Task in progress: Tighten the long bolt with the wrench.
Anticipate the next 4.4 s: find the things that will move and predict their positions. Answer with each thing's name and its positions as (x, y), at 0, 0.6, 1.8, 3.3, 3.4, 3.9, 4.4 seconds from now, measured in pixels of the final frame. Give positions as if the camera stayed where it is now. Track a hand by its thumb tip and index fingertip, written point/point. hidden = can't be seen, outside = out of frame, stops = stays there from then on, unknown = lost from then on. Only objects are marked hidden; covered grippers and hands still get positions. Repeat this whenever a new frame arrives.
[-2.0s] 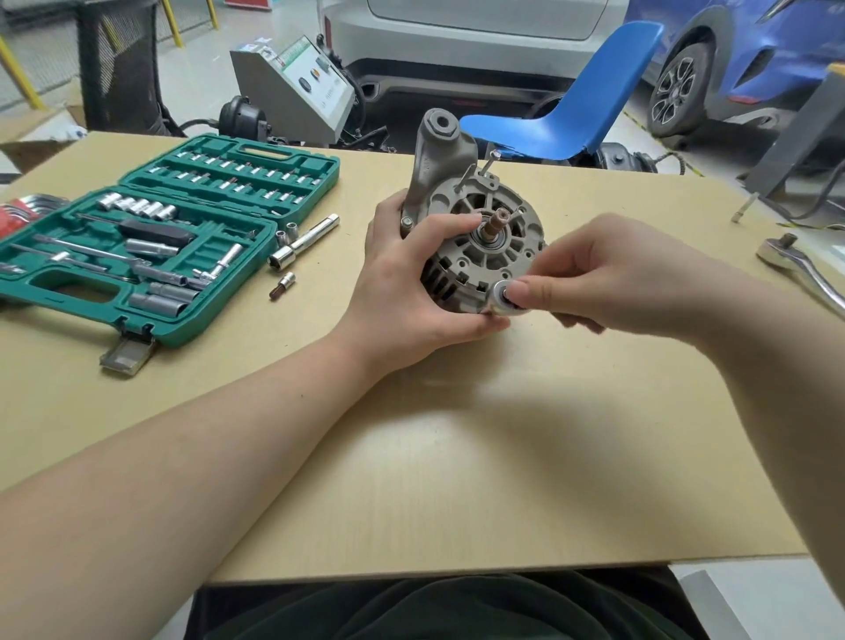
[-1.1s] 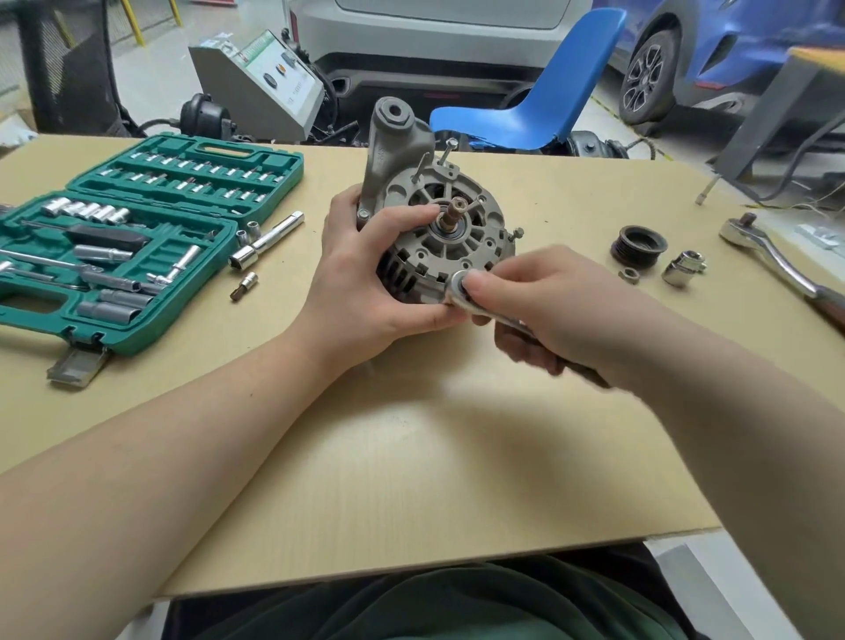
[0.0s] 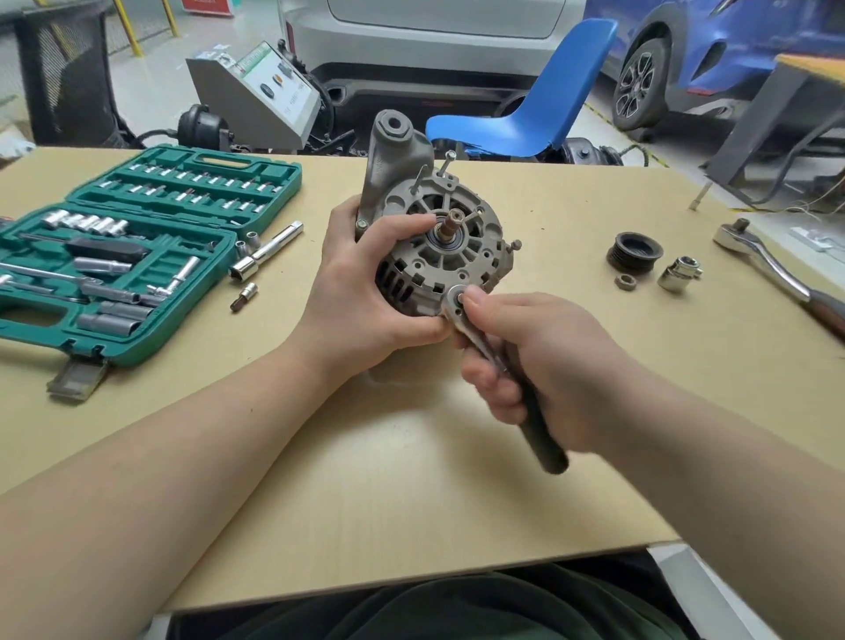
ratchet wrench with dark green handle: (502, 367) (513, 342) (472, 309) (475, 298) (473, 295) (479, 300) (473, 308)
right hand: (460, 294)/(455, 340) (455, 288)/(466, 339) (455, 281)/(482, 332) (461, 276)/(505, 314) (455, 276)/(503, 311) (460, 277)/(490, 324) (460, 273)/(473, 336)

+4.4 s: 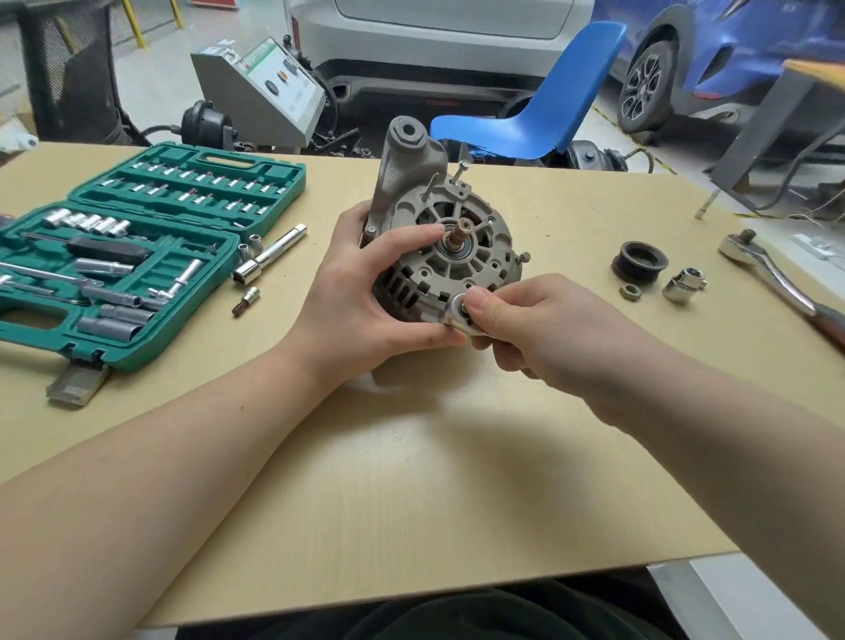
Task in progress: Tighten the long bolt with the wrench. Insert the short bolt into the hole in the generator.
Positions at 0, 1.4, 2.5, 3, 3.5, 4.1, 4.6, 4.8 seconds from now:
grey metal generator (alternator): (442, 244) (408, 237) (411, 235) (410, 230) (415, 235) (424, 231) (403, 233) (397, 230)
ratchet wrench with dark green handle: (478, 319) (514, 303) (546, 308) stops
long steel bolt: (459, 172) (459, 172) (456, 190) hidden hidden hidden (465, 199) (459, 201)
left hand: (462, 331)/(441, 231) (393, 327)/(379, 200) (430, 325)/(387, 192) (418, 282)/(390, 189) (392, 234)/(407, 179) (424, 263)/(393, 172) (371, 259)/(363, 175) (379, 259)/(349, 167)
right hand: (466, 285)/(477, 348) (509, 304)/(494, 287) (454, 179)/(452, 181) (456, 143)/(418, 194) (481, 180)/(445, 209) (487, 169)/(480, 164) (468, 198)/(454, 184) (459, 205)/(445, 188)

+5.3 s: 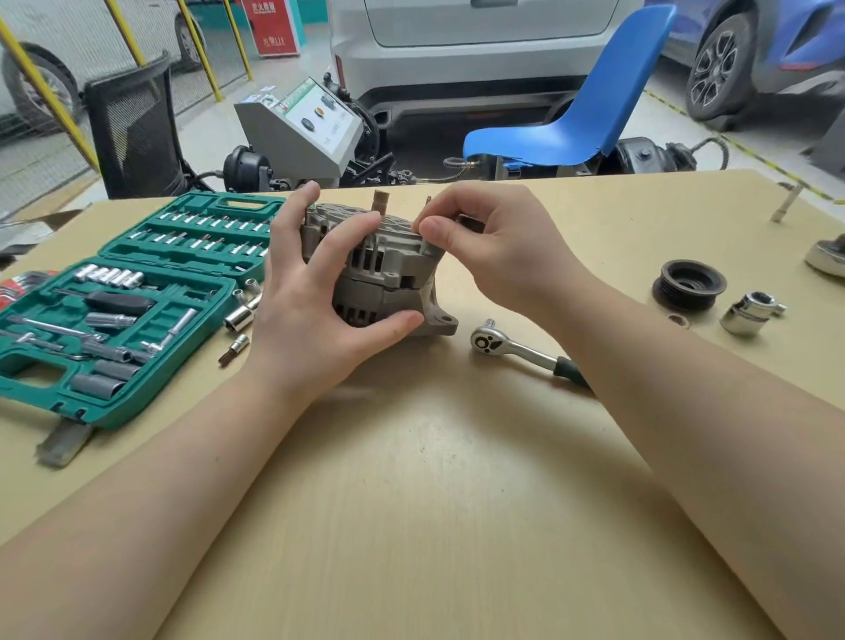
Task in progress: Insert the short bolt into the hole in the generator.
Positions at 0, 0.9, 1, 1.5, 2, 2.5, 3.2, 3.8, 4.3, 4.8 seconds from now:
long steel bolt: (424, 240) (428, 241) (428, 240) (429, 230) (427, 241) (427, 237) (445, 204) (440, 221) (437, 217) (438, 211)
long steel bolt: (306, 223) (306, 223) (306, 223) (300, 222) (301, 221) (312, 215) (281, 180) (290, 190) (280, 189) (279, 191)
left hand: (415, 317)/(380, 219) (395, 297)/(320, 188) (360, 267)/(301, 198) (345, 260)/(309, 201) (326, 247)/(307, 205) (310, 210)/(314, 204) (269, 160)/(280, 159) (292, 180)/(286, 152) (284, 176)/(273, 151) (279, 180)/(267, 157)
right hand: (430, 223)/(423, 228) (435, 225)/(421, 229) (434, 225)/(424, 231) (431, 189)/(430, 222) (439, 224)/(417, 233) (424, 218)/(416, 218) (466, 169)/(440, 175) (444, 172)/(422, 179) (444, 178)/(424, 184) (448, 174)/(427, 176)

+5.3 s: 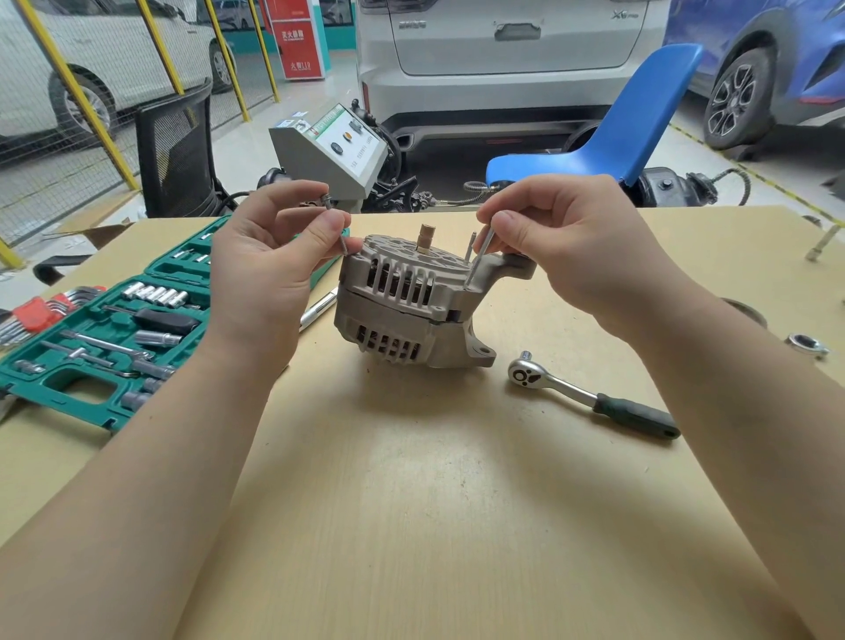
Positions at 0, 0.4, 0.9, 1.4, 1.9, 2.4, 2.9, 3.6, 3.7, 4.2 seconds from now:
long steel bolt: (482, 248) (484, 247) (487, 246) (487, 246) (489, 260) (488, 260) (490, 261) (493, 259) (494, 259) (490, 267)
long steel bolt: (338, 231) (339, 233) (340, 238) (339, 238) (349, 234) (362, 237) (369, 239) (365, 243) (369, 238) (366, 259)
left hand: (337, 218)/(327, 195) (339, 219)/(328, 198) (339, 222)/(328, 201) (338, 222)/(328, 203) (352, 221)/(341, 203) (366, 225)/(355, 205) (372, 228)/(366, 205) (367, 231)/(361, 210) (372, 238)/(372, 214) (340, 277)/(377, 250)
right hand: (500, 215)/(483, 217) (503, 218)/(483, 220) (510, 220)/(485, 221) (511, 218)/(484, 219) (502, 226)/(478, 231) (505, 226)/(479, 233) (503, 226)/(478, 232) (503, 228)/(483, 235) (503, 228)/(482, 236) (497, 245)/(477, 252)

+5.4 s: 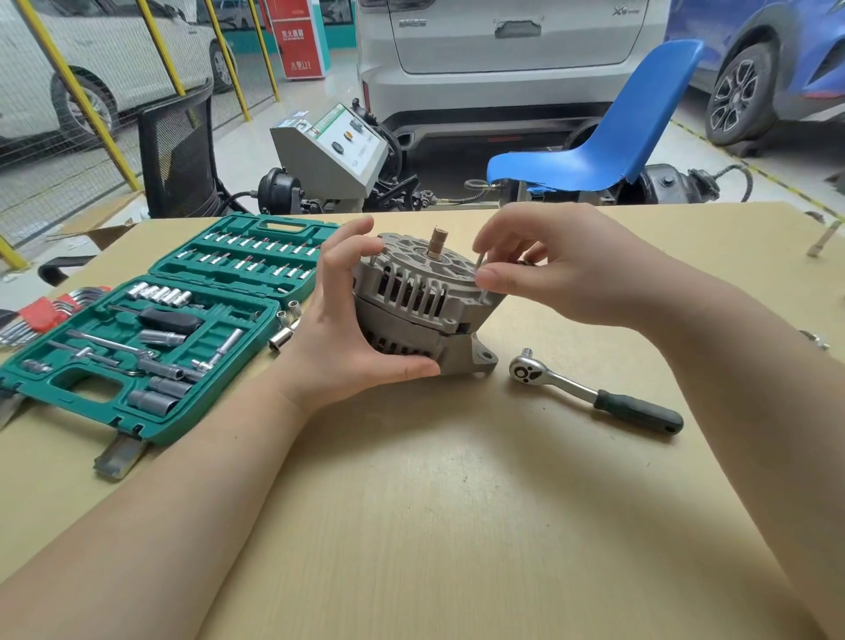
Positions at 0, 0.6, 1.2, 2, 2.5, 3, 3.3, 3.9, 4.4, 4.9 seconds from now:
long steel bolt: (483, 277) (485, 283) (482, 284) (481, 277) (507, 238) (509, 252) (520, 238) (540, 267) (520, 319) (520, 319)
left hand: (434, 363)/(386, 248) (432, 357)/(384, 248) (431, 356)/(380, 249) (429, 313)/(384, 241) (432, 313)/(384, 236) (431, 312)/(385, 238) (415, 284)/(388, 244) (378, 243)/(389, 248) (382, 254)/(369, 229) (405, 305)/(374, 232)
right hand: (477, 271)/(480, 268) (496, 275)/(486, 279) (494, 272)/(489, 276) (481, 250)/(484, 266) (522, 201)/(506, 224) (521, 211)/(499, 228) (528, 200)/(505, 211) (539, 259)/(535, 266) (526, 223)/(516, 232) (378, 240)/(364, 244)

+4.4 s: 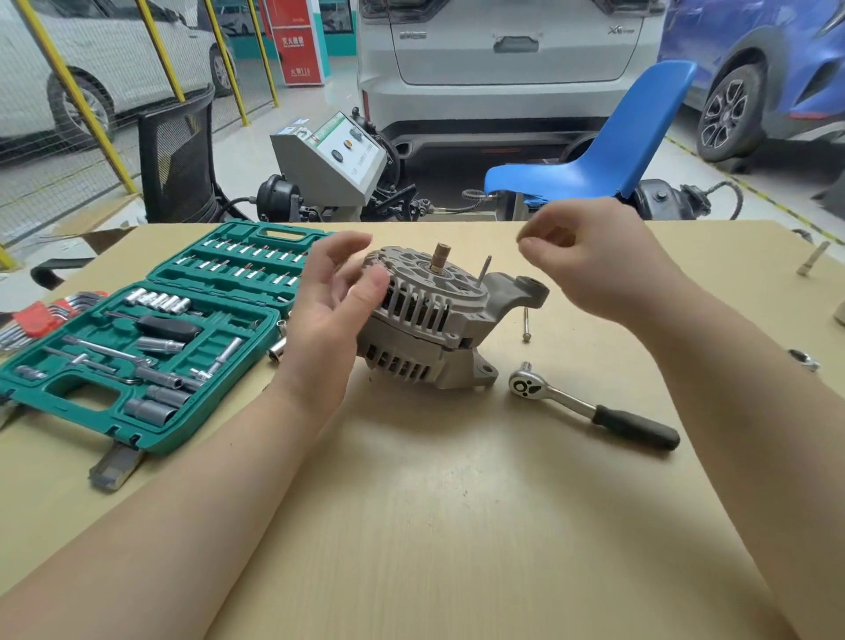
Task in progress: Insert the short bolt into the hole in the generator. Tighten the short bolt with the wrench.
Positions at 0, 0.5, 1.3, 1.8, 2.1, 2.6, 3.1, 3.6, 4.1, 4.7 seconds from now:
ratchet wrench with dark green handle: (590, 410) (590, 410) (590, 410) (534, 389) (573, 390) (390, 207) (398, 228) (399, 231) (396, 233) (453, 283)
left hand: (386, 268)/(373, 242) (408, 318)/(377, 244) (391, 293)/(376, 249) (374, 276)/(375, 244) (378, 273)/(366, 240) (369, 261)/(372, 253) (378, 268)/(378, 257) (379, 255)/(384, 250) (387, 261)/(387, 262) (383, 259)/(396, 238)
right hand: (527, 239)/(517, 248) (382, 254)/(368, 258) (377, 215)/(406, 228) (500, 405)/(505, 366) (527, 365)/(520, 353) (375, 223)/(357, 192) (387, 236)/(368, 212) (387, 232)/(366, 214) (385, 235)/(362, 214) (383, 245)/(371, 239)

